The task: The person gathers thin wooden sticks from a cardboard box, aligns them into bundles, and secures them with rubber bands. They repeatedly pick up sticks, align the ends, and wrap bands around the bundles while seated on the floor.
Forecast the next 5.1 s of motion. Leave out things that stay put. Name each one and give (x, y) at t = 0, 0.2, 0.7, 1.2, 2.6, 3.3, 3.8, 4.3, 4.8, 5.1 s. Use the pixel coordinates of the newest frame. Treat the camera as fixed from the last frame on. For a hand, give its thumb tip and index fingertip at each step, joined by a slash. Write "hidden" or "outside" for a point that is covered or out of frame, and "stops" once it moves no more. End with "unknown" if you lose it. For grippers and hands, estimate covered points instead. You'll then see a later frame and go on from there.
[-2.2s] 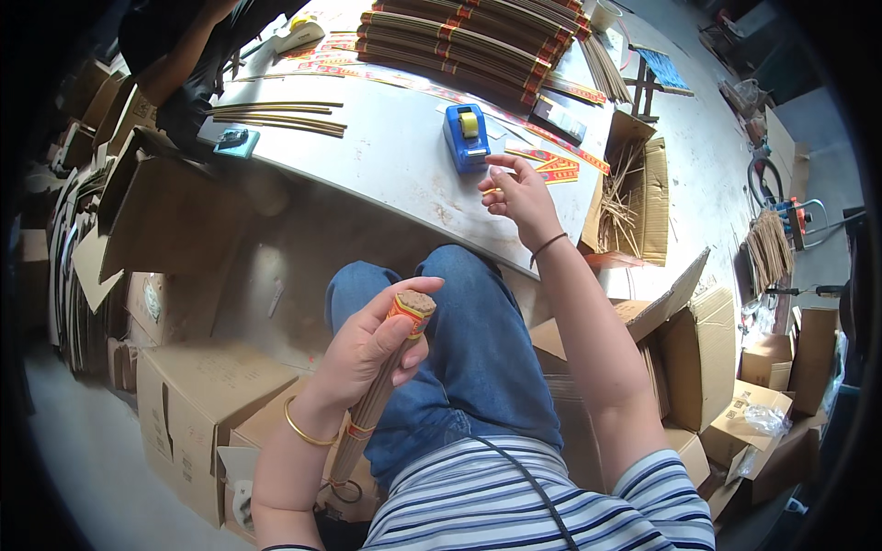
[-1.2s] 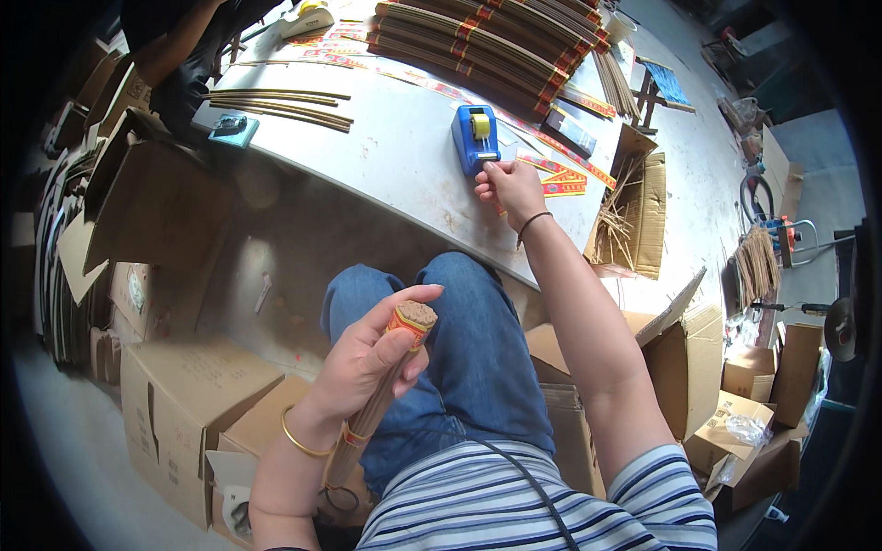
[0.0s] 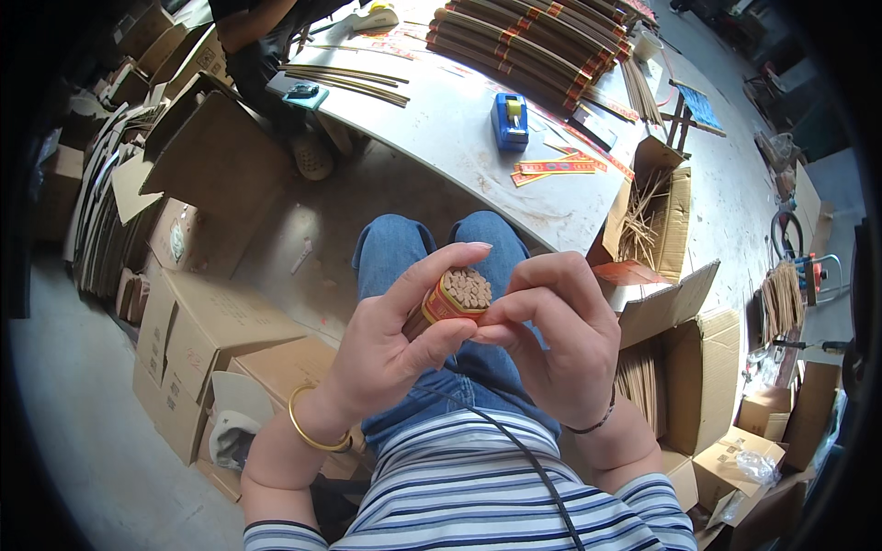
stick bundle with red and yellow bands: (434, 311) (434, 317) (440, 323) (412, 383) (405, 228) (449, 270) (460, 257) (393, 40) (459, 54) (468, 42)
left hand: (472, 328)/(472, 249) (467, 340)/(471, 258) (470, 355)/(471, 268) (449, 332)/(491, 263) (231, 15)/outside (293, 13)/(478, 91) (357, 164)/(402, 93) outside (493, 13)/(477, 19) outside
right hand: (475, 333)/(502, 314) (475, 337)/(506, 318) (473, 335)/(507, 318) (470, 332)/(490, 300) (384, 355)/(384, 328) (449, 364)/(456, 348) (487, 349)/(497, 332) (518, 254)/(513, 247) (513, 280)/(507, 281) (525, 242)/(541, 208)

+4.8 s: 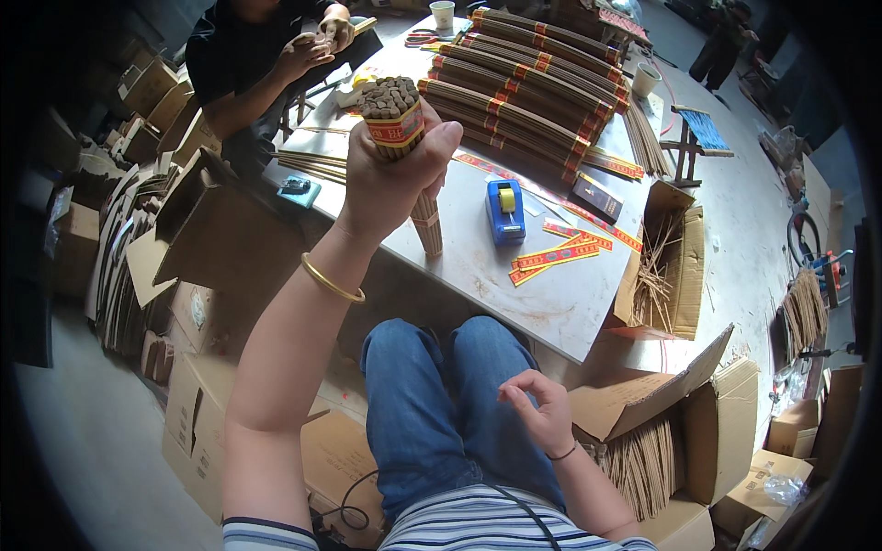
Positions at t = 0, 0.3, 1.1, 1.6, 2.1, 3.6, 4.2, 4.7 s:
stick bundle with red and yellow bands: (419, 193) (407, 227) (529, 380) (626, 260) (607, 241) (536, 406) (540, 418) (534, 416)
left hand: (453, 128)/(435, 140) (342, 74)/(336, 130) (358, 349)/(376, 355) (400, 370)/(429, 378) (401, 377)/(423, 381) (478, 500)/(481, 488) (473, 514)/(479, 505) (460, 512)/(463, 501)
right hand: (509, 391)/(505, 390) (512, 373)/(528, 337) (488, 417)/(500, 376) (561, 254)/(578, 265) (557, 233)/(568, 245) (677, 297)/(595, 276) (568, 358)/(559, 388) (592, 369)/(540, 368)

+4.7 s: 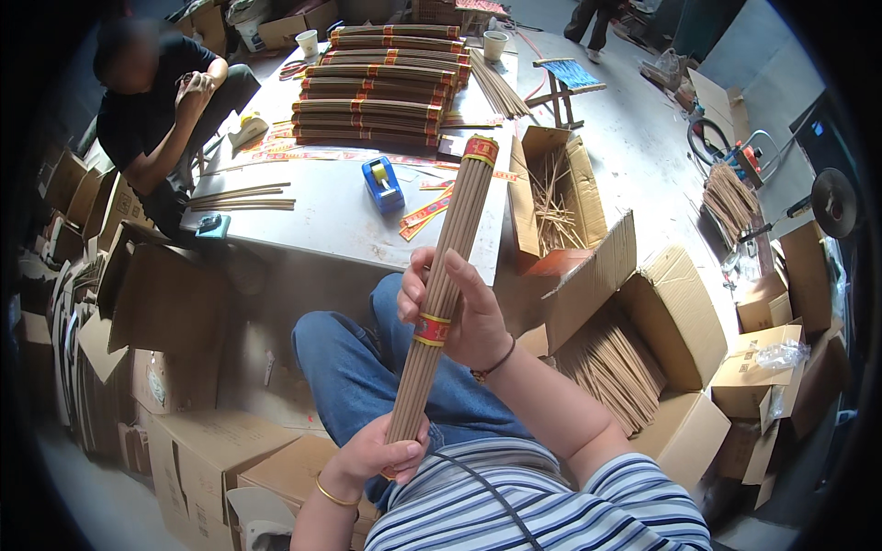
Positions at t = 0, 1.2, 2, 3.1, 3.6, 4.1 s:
stick bundle with red and yellow bands: (436, 317) (401, 318) (513, 161) (383, 286) (339, 349) (346, 330)
left hand: (418, 447)/(420, 439) (391, 424)/(401, 428) (345, 368)/(358, 367) (368, 305)/(381, 287) (232, 298)/(257, 294) (256, 290)/(283, 286)
right hand: (459, 247)/(416, 265) (425, 326)/(399, 302) (457, 155)/(465, 158) (402, 289)/(383, 244) (417, 443)/(409, 430) (403, 397)/(402, 367)

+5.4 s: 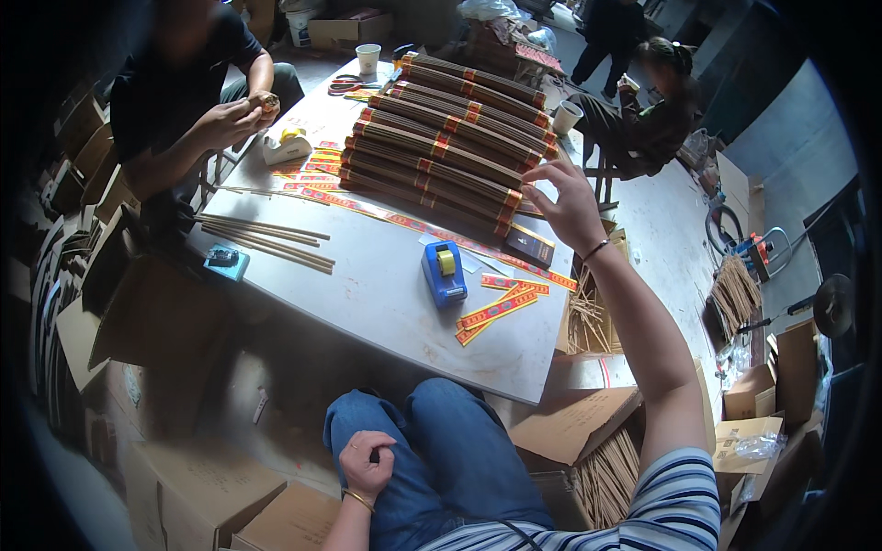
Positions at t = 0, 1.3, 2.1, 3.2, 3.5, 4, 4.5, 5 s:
bunch of loose wooden sticks: hidden (601, 473) (611, 478) (553, 431) (322, 344) (374, 247) (364, 262) (353, 269)
left hand: (384, 444)/(389, 443) (338, 417)/(343, 415) (338, 416)/(343, 413) (470, 490)/(463, 406) (530, 469)/(402, 261) (438, 234)/(414, 192) (449, 313)/(448, 210) (373, 224)/(400, 190)
right hand: (527, 191)/(530, 181) (600, 481)/(624, 463) (608, 485)/(619, 477) (570, 502)/(574, 484) (391, 415)/(408, 385) (363, 303)/(376, 282) (371, 325)/(374, 301) (368, 326)/(376, 295)

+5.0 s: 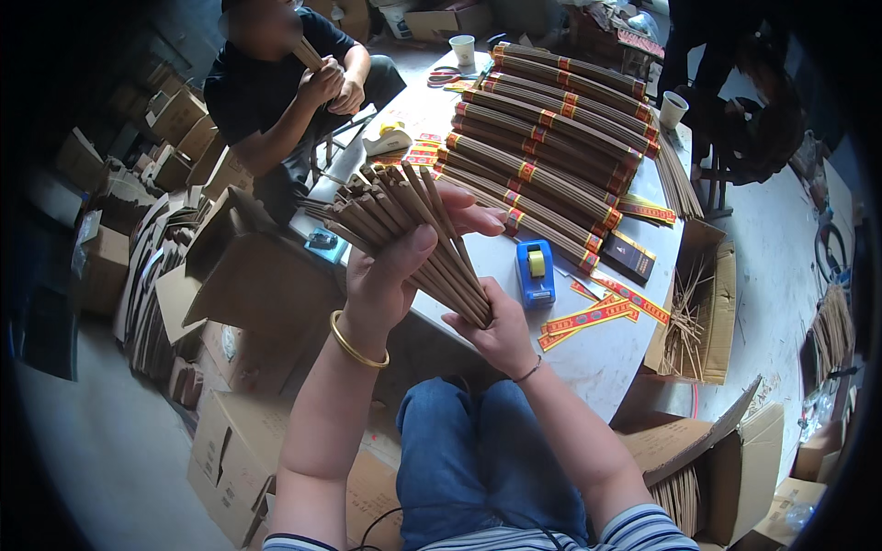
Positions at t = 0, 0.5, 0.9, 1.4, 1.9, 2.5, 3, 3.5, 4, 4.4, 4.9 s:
bunch of loose wooden sticks: (434, 264) (419, 270) (441, 285) (441, 325) (533, 371) (565, 342) (593, 464) (546, 488) (526, 491) (527, 484) (541, 471)
single wooden stick: hidden (457, 271) (797, 325) hidden hidden hidden hidden hidden hidden hidden hidden
left hand: (428, 229)/(462, 195) (409, 228)/(431, 231) (405, 234)/(411, 232) (422, 293)/(432, 279) (668, 409)/(623, 379) (690, 384)/(671, 337) (631, 490)/(649, 451) (543, 505)/(588, 439) (511, 506)/(547, 429) (506, 492)/(540, 430) (513, 470)/(529, 450)
right hand: (448, 320)/(462, 290) (468, 290)/(469, 274) (777, 317)/(800, 300) (456, 376)/(503, 302) (541, 373)/(557, 360) (544, 389)/(556, 378) (572, 549)/(556, 538) outside/(533, 545) (557, 550)/(516, 532) (555, 535)/(544, 504) (558, 527)/(559, 497)

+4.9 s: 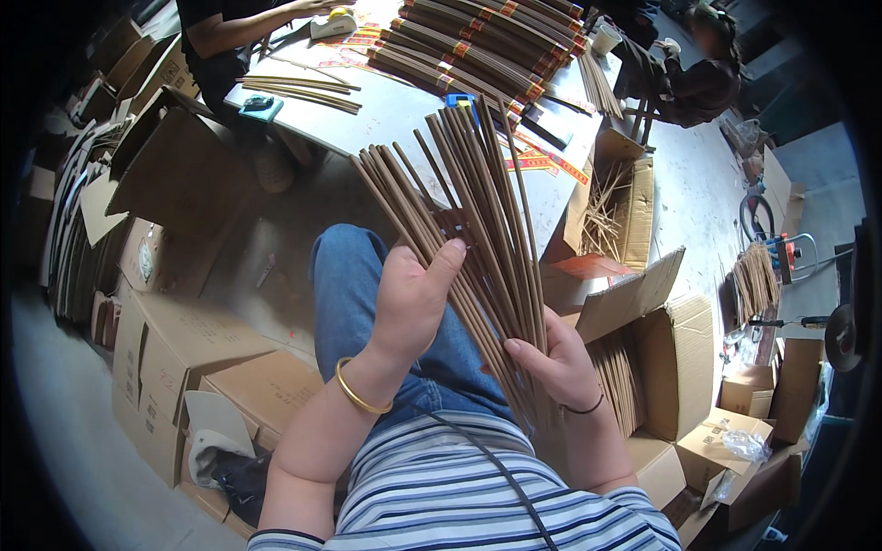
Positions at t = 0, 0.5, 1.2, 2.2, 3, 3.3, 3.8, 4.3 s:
bunch of loose wooden sticks: (482, 269) (505, 278) (502, 267) (439, 280) (523, 135) (535, 132) (544, 129) (526, 135)
left hand: (457, 242)/(470, 228) (441, 231)/(453, 213) (424, 223)/(431, 199) (366, 195)/(408, 174) (596, 112)/(578, 89) (655, 129)/(628, 84) (636, 134)/(618, 93) (633, 129)/(608, 114)
right hand: (511, 343)/(504, 315) (518, 336)/(519, 315) (497, 319)/(507, 301) (445, 347)/(433, 306) (494, 178)/(525, 159) (485, 193)/(497, 165) (499, 173)/(528, 159) (494, 183)/(506, 182)

